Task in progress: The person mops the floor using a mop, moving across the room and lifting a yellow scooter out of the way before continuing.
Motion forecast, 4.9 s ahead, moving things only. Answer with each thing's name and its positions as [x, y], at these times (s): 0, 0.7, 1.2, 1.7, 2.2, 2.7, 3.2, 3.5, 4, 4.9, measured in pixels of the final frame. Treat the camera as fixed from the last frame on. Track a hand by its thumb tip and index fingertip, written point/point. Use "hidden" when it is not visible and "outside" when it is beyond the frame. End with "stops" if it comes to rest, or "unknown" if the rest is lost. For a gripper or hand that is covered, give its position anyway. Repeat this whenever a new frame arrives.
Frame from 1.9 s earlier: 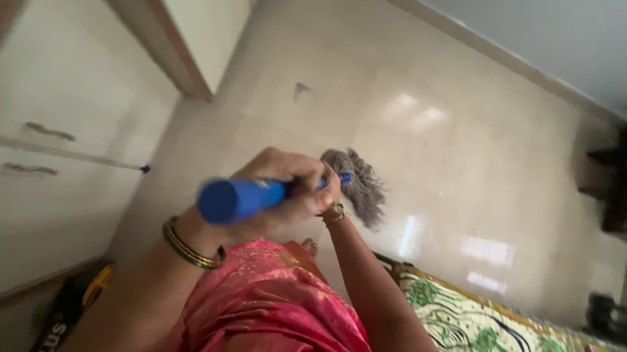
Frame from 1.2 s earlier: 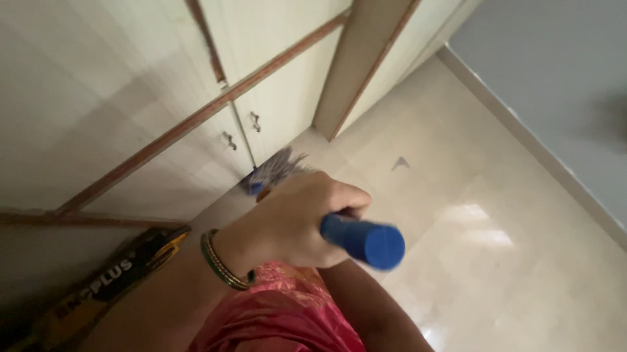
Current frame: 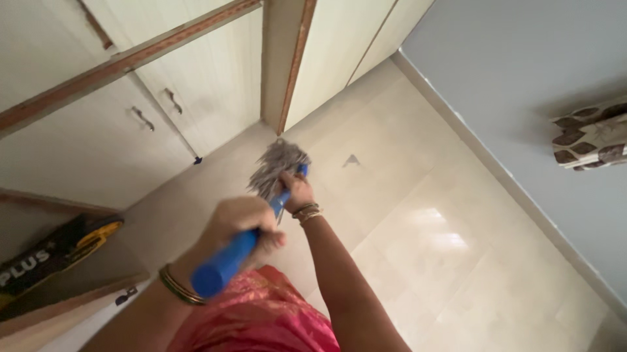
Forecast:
string mop with blue handle: [281, 200] [285, 220] [166, 225] [127, 255] [206, 296] [304, 286] [204, 334] outside outside outside
left hand: [289, 237]/[263, 235] [229, 264]/[224, 253] [18, 348]/[1, 321] outside outside outside outside outside outside outside
right hand: [278, 184]/[279, 178] [301, 215]/[301, 205] [180, 221]/[185, 216] [131, 275]/[130, 265] [224, 268]/[224, 261] [317, 259]/[317, 252] [233, 283]/[234, 278] [150, 303]/[152, 292] outside outside

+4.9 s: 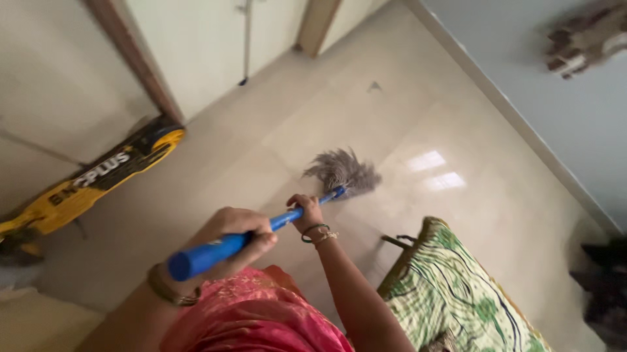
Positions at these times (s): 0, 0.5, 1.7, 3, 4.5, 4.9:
string mop with blue handle: [295, 214] [120, 196] outside outside [77, 73] [56, 69]
yellow and black kick scooter: [83, 184] [83, 184] [83, 184] [133, 204] [229, 95] [227, 97]
left hand: [276, 240]/[256, 248] [23, 236]/outside outside outside outside outside/[59, 9]
right hand: [290, 211]/[290, 207] [139, 219]/[135, 206] outside [49, 133]/[45, 114] [246, 10]/outside [239, 2]/outside

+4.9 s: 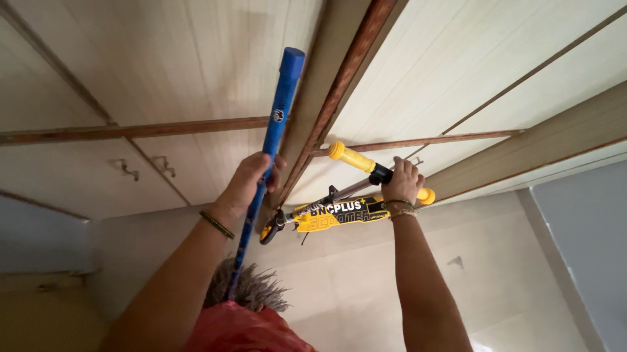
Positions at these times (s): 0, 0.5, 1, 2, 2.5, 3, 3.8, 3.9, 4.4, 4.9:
string mop with blue handle: [255, 207] [252, 235] [248, 250] [200, 257] [136, 253] [104, 278] [80, 218] [69, 217] [24, 230] [97, 219]
left hand: [265, 156]/[281, 167] [296, 182]/[293, 187] [301, 191]/[294, 195] [207, 176]/[206, 183] [87, 269]/[66, 286] [18, 318]/outside outside outside outside outside
right hand: [387, 178]/[394, 157] [351, 180]/[372, 160] [366, 241]/[384, 214] [198, 252]/[201, 241] [141, 236]/[149, 223] [120, 273]/[125, 264] [109, 235]/[113, 232] [106, 229]/[107, 228] [100, 178]/[78, 183] [122, 216]/[133, 206]

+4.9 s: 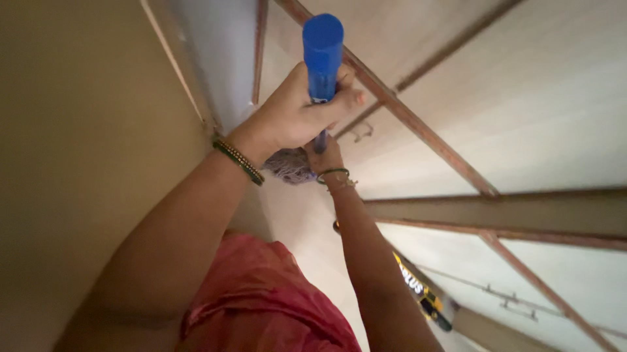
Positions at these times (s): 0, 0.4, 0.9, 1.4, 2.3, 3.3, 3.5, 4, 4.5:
string mop with blue handle: [320, 142] [344, 190] [339, 245] [372, 312] [336, 257] [272, 192] [270, 170] [282, 156] [281, 157]
yellow and black kick scooter: [409, 280] [409, 280] [409, 280] [409, 280] [387, 283] [310, 191] [314, 176] [315, 169] [313, 169]
left hand: [362, 97]/[338, 109] [403, 183]/[377, 175] [432, 290]/[400, 275] [451, 291]/[429, 283] [377, 301]/[390, 260] [320, 211]/[329, 156] [318, 182]/[320, 129] [327, 156]/[318, 108] [329, 143]/[321, 112]
right hand: [303, 140]/[311, 137] [328, 178]/[337, 174] [319, 221]/[322, 219] [315, 303]/[333, 281] [456, 283]/[465, 281] [386, 122]/[396, 111] [370, 92]/[380, 84] [331, 79]/[337, 64] [342, 79]/[358, 63]

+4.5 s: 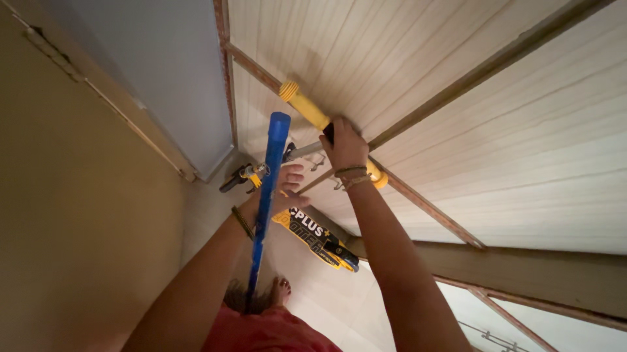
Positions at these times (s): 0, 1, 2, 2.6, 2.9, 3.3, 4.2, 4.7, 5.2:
string mop with blue handle: [262, 220] [250, 281] outside outside outside outside outside outside outside
yellow and black kick scooter: [299, 221] [284, 217] stops
left hand: [309, 204]/[301, 170] [267, 193]/[299, 212] outside outside outside outside outside outside outside
right hand: [319, 138]/[333, 122] [229, 302]/[238, 280] outside [233, 282]/[240, 279] [245, 305]/[252, 300] [246, 345]/[256, 335] outside outside outside

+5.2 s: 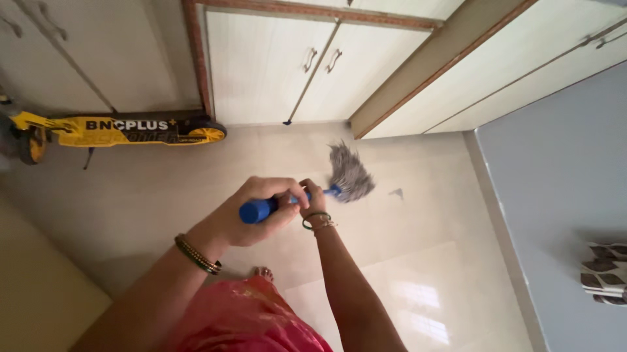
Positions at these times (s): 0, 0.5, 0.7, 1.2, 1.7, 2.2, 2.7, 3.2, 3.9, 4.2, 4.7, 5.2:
string mop with blue handle: [304, 197] [219, 234] [240, 229] [316, 186] [374, 189] [406, 282] [408, 234] [410, 186] [415, 303] outside outside outside
left hand: [295, 209]/[303, 210] [299, 281]/[302, 264] [303, 240]/[309, 235] [327, 165]/[327, 169] [363, 142]/[346, 161] [417, 253]/[419, 257] [444, 246]/[436, 243] [470, 202]/[459, 201] [442, 300]/[442, 305] outside outside outside
right hand: [294, 193]/[297, 187] [199, 195]/[208, 185] [233, 208]/[238, 194] [296, 186]/[298, 178] [355, 194]/[358, 189] [388, 285]/[392, 282] [386, 232]/[389, 229] [376, 167]/[381, 163] [389, 293]/[395, 291] [395, 351]/[403, 347] outside outside

